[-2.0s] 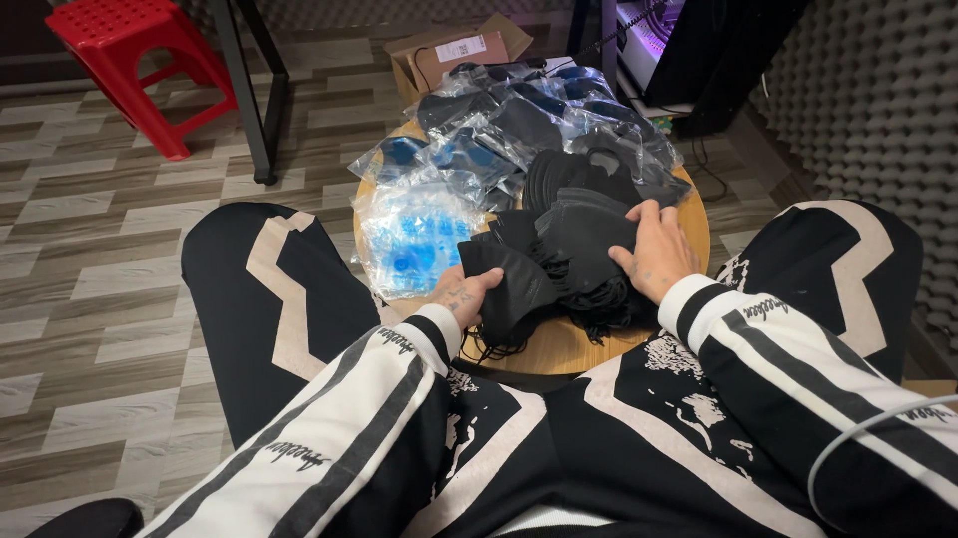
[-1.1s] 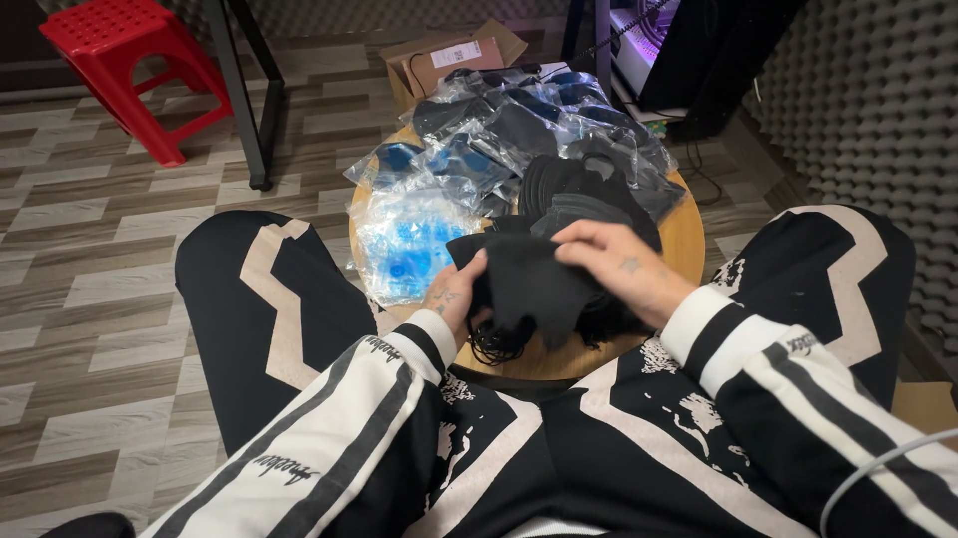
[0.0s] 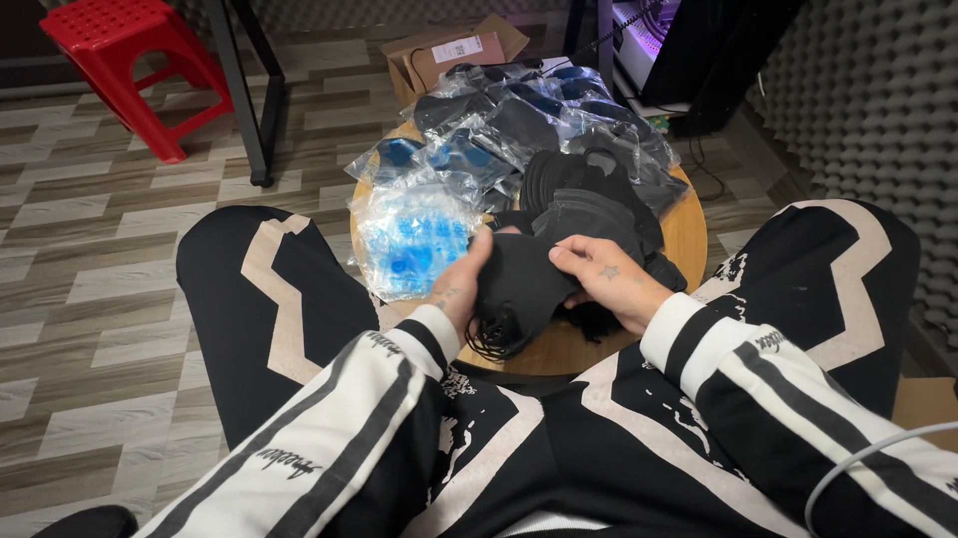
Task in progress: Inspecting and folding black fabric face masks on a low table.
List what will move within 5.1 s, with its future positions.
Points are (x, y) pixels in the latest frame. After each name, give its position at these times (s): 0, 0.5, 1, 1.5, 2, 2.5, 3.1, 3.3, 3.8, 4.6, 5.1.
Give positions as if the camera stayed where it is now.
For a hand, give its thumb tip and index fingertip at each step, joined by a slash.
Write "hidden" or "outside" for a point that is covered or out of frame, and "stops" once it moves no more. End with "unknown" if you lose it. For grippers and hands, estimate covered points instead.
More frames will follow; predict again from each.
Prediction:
stack of black face masks: (512, 296) (513, 292) (503, 292) (503, 292) (502, 295) (493, 291) (504, 300) (506, 299) (510, 299) (514, 295) (502, 293)
black fabric face mask: (521, 281) (519, 280) (508, 280) (507, 282) (508, 285) (498, 277) hidden hidden hidden hidden hidden
black fabric face mask: (587, 220) (587, 220) (587, 220) (587, 220) (579, 236) (598, 226) (518, 282) (522, 282) (521, 283) (521, 281) (507, 281)
left hand: (486, 226)/(485, 242) (469, 221)/(496, 223) (487, 247)/(474, 265) (484, 253)/(470, 270) (487, 254)/(473, 271) (475, 246)/(462, 264) (499, 251)/(491, 263) (477, 226)/(484, 258) (483, 227)/(486, 253) (487, 224)/(506, 229) (484, 250)/(469, 265)
right hand: (554, 252)/(545, 259) (552, 254)/(536, 263) (559, 252)/(557, 252) (593, 249)/(606, 220) (608, 245)/(626, 211) (638, 197)/(635, 191) (544, 256)/(547, 248) (548, 259)/(551, 252) (545, 255)/(542, 259) (547, 244)/(537, 254) (582, 246)/(583, 234)

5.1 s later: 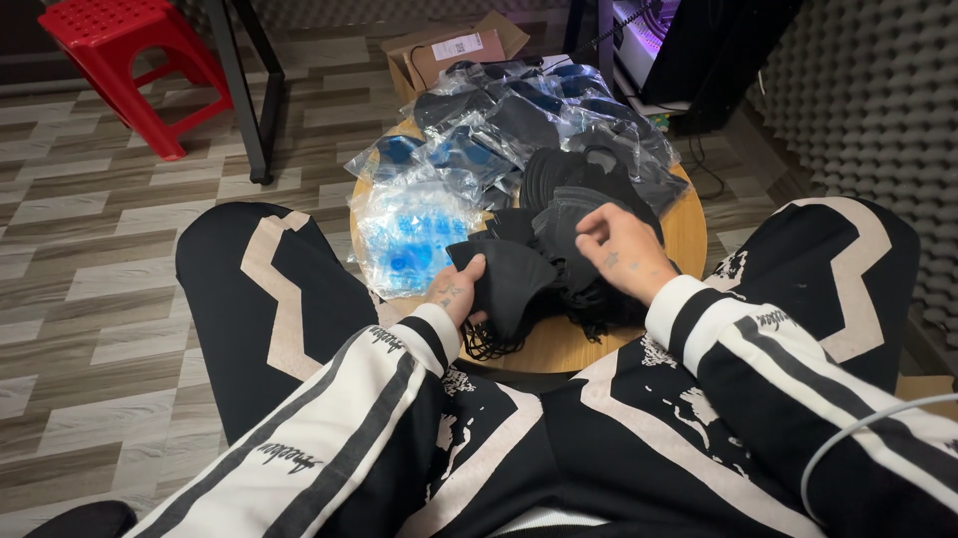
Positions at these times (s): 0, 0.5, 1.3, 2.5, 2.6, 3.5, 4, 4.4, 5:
black fabric face mask: (572, 226) (572, 226) (597, 223) (526, 278) (526, 278) (521, 273) (507, 277) stops
left hand: (486, 247)/(470, 262) (489, 250)/(471, 264) (480, 248)/(467, 262) (490, 228)/(488, 259) (492, 233)/(487, 260) (477, 215)/(502, 214) (483, 247)/(474, 262) stops
right hand: (584, 243)/(584, 232) (601, 252)/(620, 214) (639, 198)/(638, 192) (554, 245)/(559, 240) (553, 244)/(557, 241) (549, 240)/(540, 252) (574, 244)/(574, 239) (596, 245)/(601, 228) (601, 257)/(621, 217)

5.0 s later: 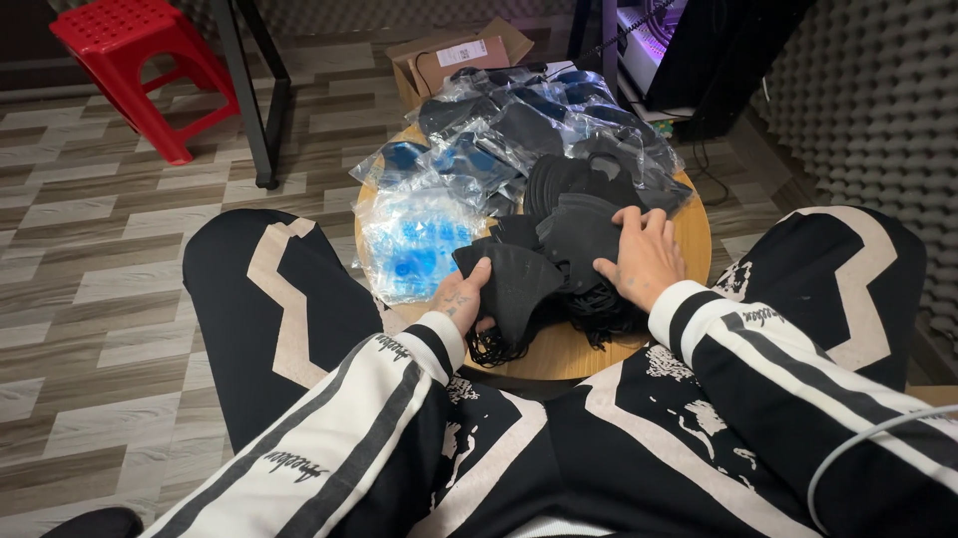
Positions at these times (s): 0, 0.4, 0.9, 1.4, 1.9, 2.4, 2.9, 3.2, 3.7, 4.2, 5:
black fabric face mask: (581, 238) (585, 238) (598, 227) (528, 287) (525, 282) (528, 284) (521, 278) (523, 280) (524, 287) (515, 280) (518, 280)
left hand: (488, 254)/(477, 267) (491, 254)/(478, 266) (485, 252)/(474, 266) (492, 250)/(485, 259) (505, 250)/(503, 266) (492, 233)/(484, 261) (465, 219)/(492, 213) (471, 224)/(497, 219) (508, 259)/(500, 269) (494, 256)/(480, 267) (495, 256)/(480, 268)
right hand: (602, 263)/(622, 223) (616, 245)/(632, 220) (644, 199)/(642, 193) (554, 254)/(544, 245) (553, 253)/(557, 248) (550, 248)/(552, 248) (555, 248)/(541, 262) (552, 249)/(540, 264) (551, 256)/(547, 265) (600, 246)/(607, 230) (612, 251)/(632, 215)

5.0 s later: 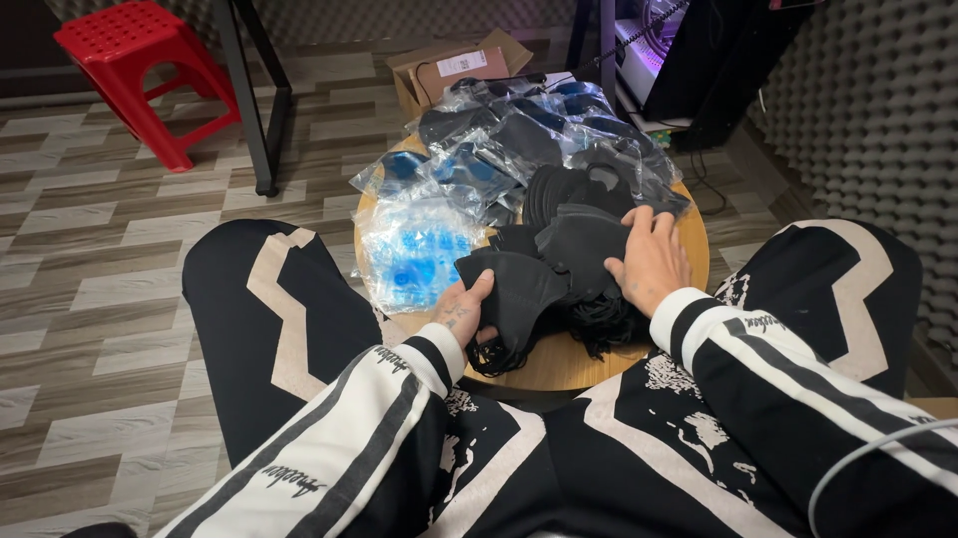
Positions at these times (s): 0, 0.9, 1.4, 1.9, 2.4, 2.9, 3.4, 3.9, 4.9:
black fabric face mask: (584, 247) (543, 296) (526, 288) (530, 290) (519, 286) (528, 293) (514, 295) (516, 292) (507, 292)
left hand: (495, 265)/(480, 276) (477, 261)/(476, 272) (509, 264)/(502, 272) (492, 246)/(486, 272) (468, 233)/(496, 228) (502, 250)/(501, 266) (489, 265)/(481, 281) (491, 262)/(481, 276) (482, 260)/(475, 273)
right hand: (611, 259)/(631, 224) (573, 262)/(557, 268) (556, 273)/(564, 265) (554, 263)/(555, 265) (557, 263)/(544, 280) (553, 262)/(546, 278) (581, 263)/(583, 258) (591, 266)/(611, 232) (636, 213)/(634, 207)

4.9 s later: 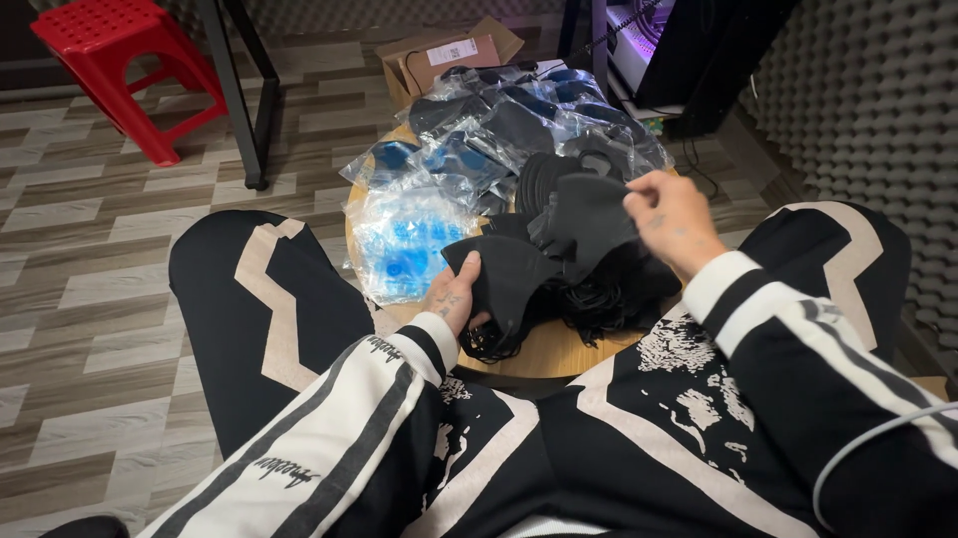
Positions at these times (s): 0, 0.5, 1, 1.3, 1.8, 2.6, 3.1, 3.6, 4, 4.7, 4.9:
black fabric face mask: (588, 223) (528, 287) (520, 280) (524, 278) (514, 267) (522, 276) (512, 277) (511, 275) (509, 275) hidden hidden
black fabric face mask: hidden hidden hidden hidden (576, 224) (576, 224) (576, 224) (576, 224) (578, 230) (538, 265) (520, 270)
left hand: (478, 249)/(471, 263) (480, 246)/(475, 257) (501, 248)/(500, 261) (488, 232)/(485, 262) (455, 223)/(488, 220) (493, 242)/(499, 259) (481, 251)/(475, 266) (485, 251)/(476, 266) (484, 250)/(474, 266) (475, 245)/(470, 259) (493, 246)/(489, 255)
right hand: (633, 201)/(631, 194) (559, 251)/(545, 248) (553, 256)/(559, 253) (553, 255)/(560, 250) (554, 252)/(544, 269) (549, 249)/(543, 264) (582, 250)/(588, 240) (594, 258)/(616, 216) (610, 238)/(620, 210) (571, 231)/(566, 224) (552, 250)/(553, 239)

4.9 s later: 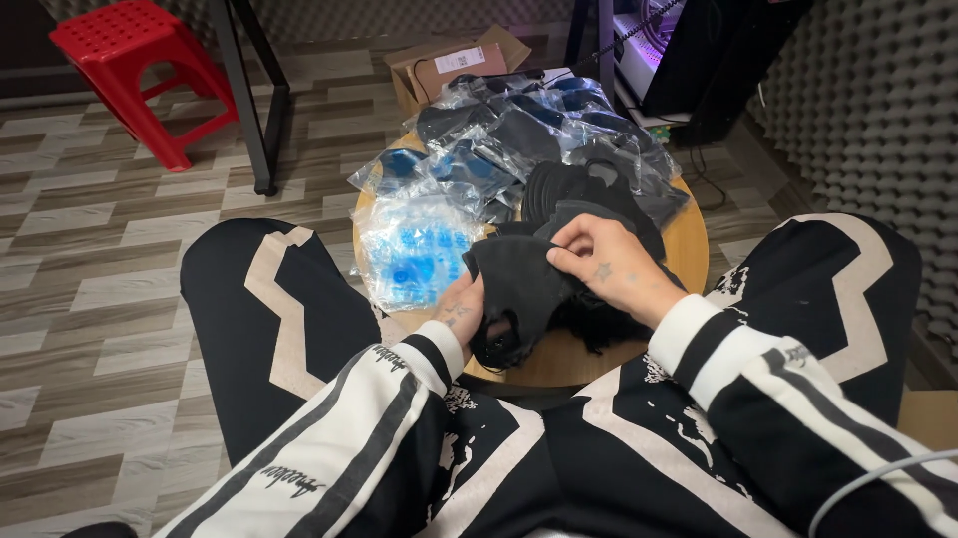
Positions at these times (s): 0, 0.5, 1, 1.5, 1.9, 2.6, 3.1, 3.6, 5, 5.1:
black fabric face mask: hidden hidden (579, 230) (579, 230) (579, 230) (579, 230) (578, 243) (596, 227) (525, 292) (524, 293)
left hand: (494, 254)/(490, 263) (493, 239)/(484, 271) (463, 232)/(491, 225) (490, 244)/(499, 259) (478, 259)/(469, 272) (479, 257)/(472, 268) (480, 257)/(473, 269) (477, 255)/(468, 269) (495, 246)/(485, 270) (491, 248)/(483, 270)
right hand: (553, 259)/(555, 248) (552, 265)/(560, 258) (555, 258)/(546, 280) (552, 256)/(545, 272) (573, 263)/(575, 261) (585, 272)/(585, 257) (611, 244)/(614, 228) (639, 207)/(638, 199) (555, 262)/(557, 260) (552, 261)/(550, 267)

